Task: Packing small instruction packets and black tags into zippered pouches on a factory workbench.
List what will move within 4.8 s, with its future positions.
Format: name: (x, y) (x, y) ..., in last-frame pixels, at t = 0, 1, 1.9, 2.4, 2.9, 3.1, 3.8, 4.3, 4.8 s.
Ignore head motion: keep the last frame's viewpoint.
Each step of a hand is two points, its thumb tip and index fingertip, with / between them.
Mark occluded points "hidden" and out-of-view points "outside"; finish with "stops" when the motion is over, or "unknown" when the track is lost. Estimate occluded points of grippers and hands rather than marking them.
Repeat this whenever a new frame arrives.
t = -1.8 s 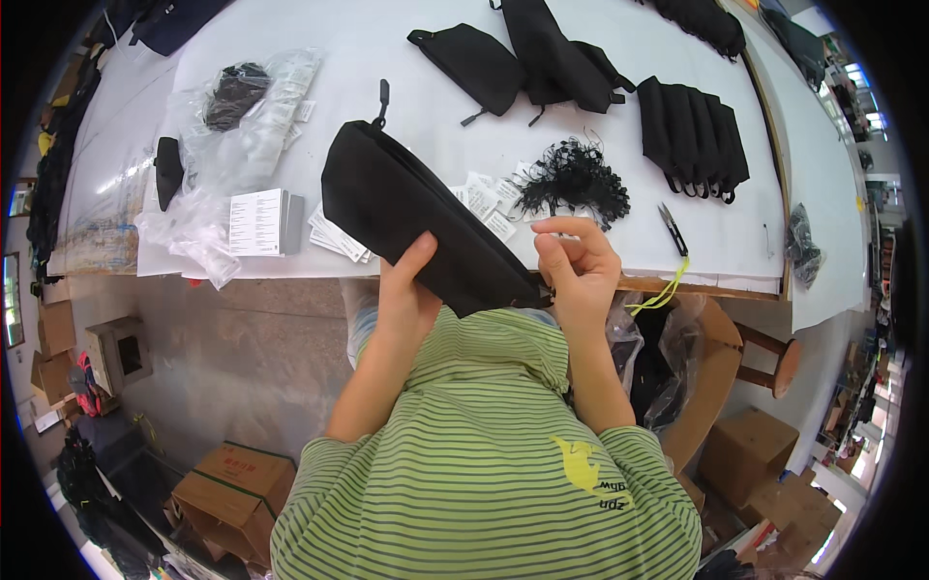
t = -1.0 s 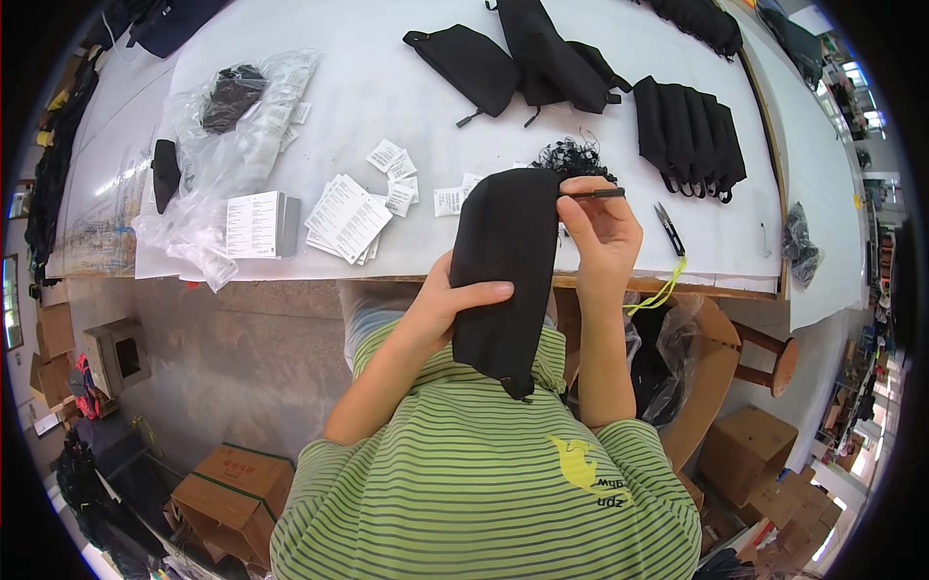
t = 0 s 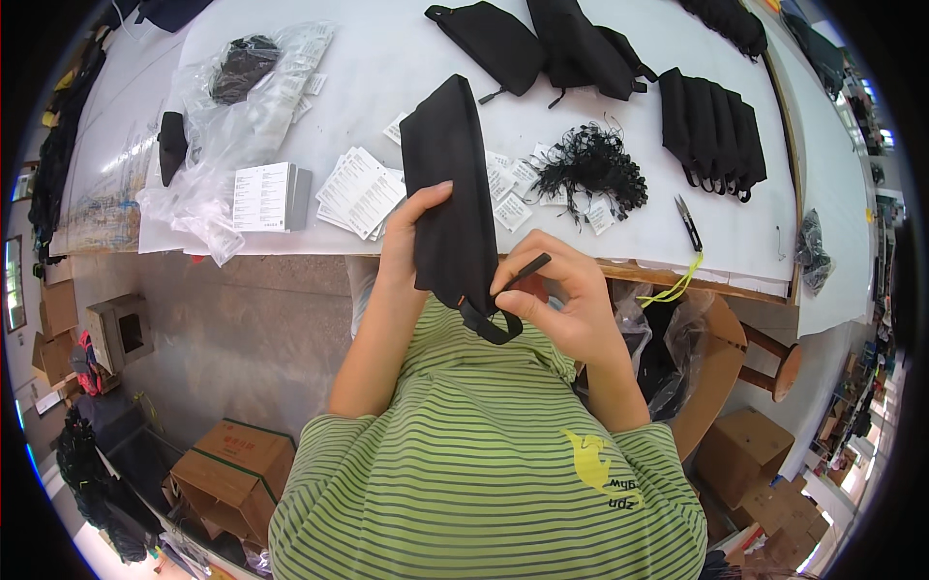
black zippered pouch: (451, 200) (522, 209) (779, 155) (768, 149) stops
black hang tag with white card: hidden hidden (360, 187) (340, 173) (457, 211) (458, 204) (438, 194) (481, 212) (493, 233)
thin black tag string: hidden hidden hidden hidden (606, 125) (606, 128) (699, 130) (669, 142) (523, 200)
left hand: (438, 180)/(463, 186) (463, 209)/(456, 187) (377, 220)/(363, 182) (335, 187)/(334, 172) (456, 217)/(452, 209) (455, 203)/(452, 183) (449, 202)/(438, 158) (472, 187)/(488, 181) (482, 203)/(496, 193)
right hand: (501, 299)/(505, 289) (574, 242)/(581, 211) (766, 179)/(762, 184) (771, 186)/(778, 192) (610, 129)/(617, 129) (609, 135)/(618, 140) (734, 110)/(739, 115) (694, 124)/(690, 122) (526, 207)/(526, 208)

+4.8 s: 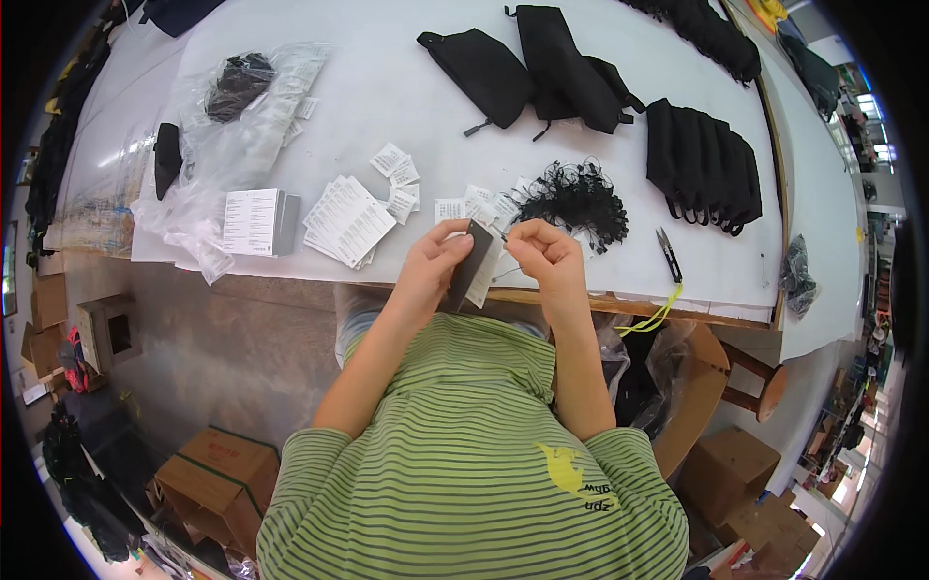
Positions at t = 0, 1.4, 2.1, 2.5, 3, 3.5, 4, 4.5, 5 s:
black zippered pouch: (482, 75) (482, 75) (494, 52) (480, 185) (472, 181) (465, 201) (456, 201) (459, 206) (457, 212)
black hang tag with white card: (475, 264) (492, 283) (520, 287) (527, 297) (549, 305) (499, 304) (482, 302) (470, 320) (472, 329)
thin black tag string: (504, 235) (503, 239) (548, 263) (550, 273) (563, 279) (479, 278) (470, 266) (485, 285) (465, 278)
left hand: (465, 234)/(480, 224) (500, 243)/(498, 245) (484, 67)/(473, 51) (421, 165)/(425, 132) (498, 260)/(510, 249) (468, 281)/(470, 266) (444, 265)/(445, 262) (475, 271)/(477, 266) (437, 258)/(439, 258)
right hand: (507, 242)/(507, 243) (507, 243)/(502, 258) (551, 266)/(542, 274) (557, 277)/(549, 285) (559, 290)/(557, 290) (488, 287)/(489, 275) (494, 282)/(491, 273) (500, 304)/(499, 296) (494, 303)/(493, 296)

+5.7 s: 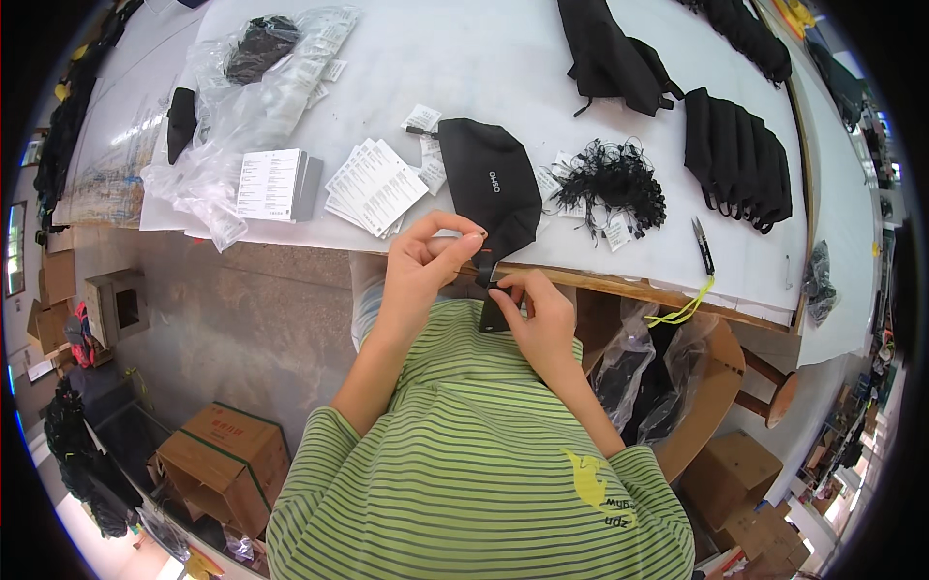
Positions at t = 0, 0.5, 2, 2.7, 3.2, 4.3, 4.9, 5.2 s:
black zippered pouch: (489, 183) (488, 182) (508, 182) (490, 258) (495, 225) (503, 246) (509, 241) (511, 240)
black hang tag with white card: (496, 310) (501, 301) (527, 309) (539, 319) (524, 288) (699, 273) (681, 223) (674, 211)
thin black tag string: (488, 261) (517, 268) hidden hidden hidden (633, 276) (622, 241) (613, 242)
left hand: (474, 238)/(474, 231) (506, 274)/(502, 272) (497, 258)/(498, 238) (473, 277)/(487, 259) (474, 243)/(475, 233) (502, 283)/(524, 232) (500, 277)/(508, 257) (500, 276)/(508, 259)
right hand: (496, 294)/(508, 286) (524, 268)/(520, 267) (530, 224)/(536, 216) (544, 269)/(543, 261) (528, 308)/(553, 262) (707, 269)/(699, 264) (696, 220)/(672, 218) (684, 209)/(656, 211)

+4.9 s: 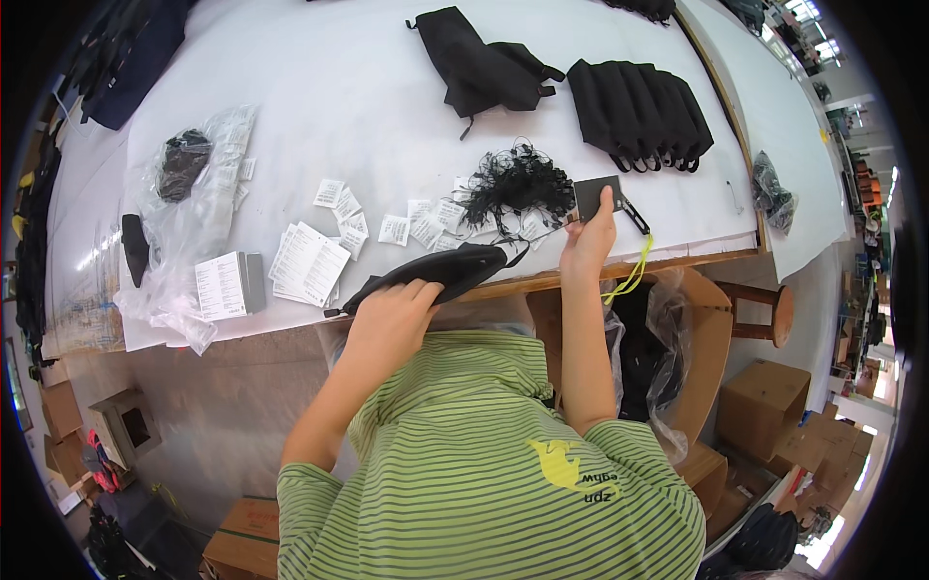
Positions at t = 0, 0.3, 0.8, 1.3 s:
black hang tag with white card: (597, 197) (585, 189) (584, 181) (596, 175)
right hand: (610, 189)/(587, 196) (594, 183)/(567, 196) (596, 170)/(576, 194) (613, 167)/(575, 176)

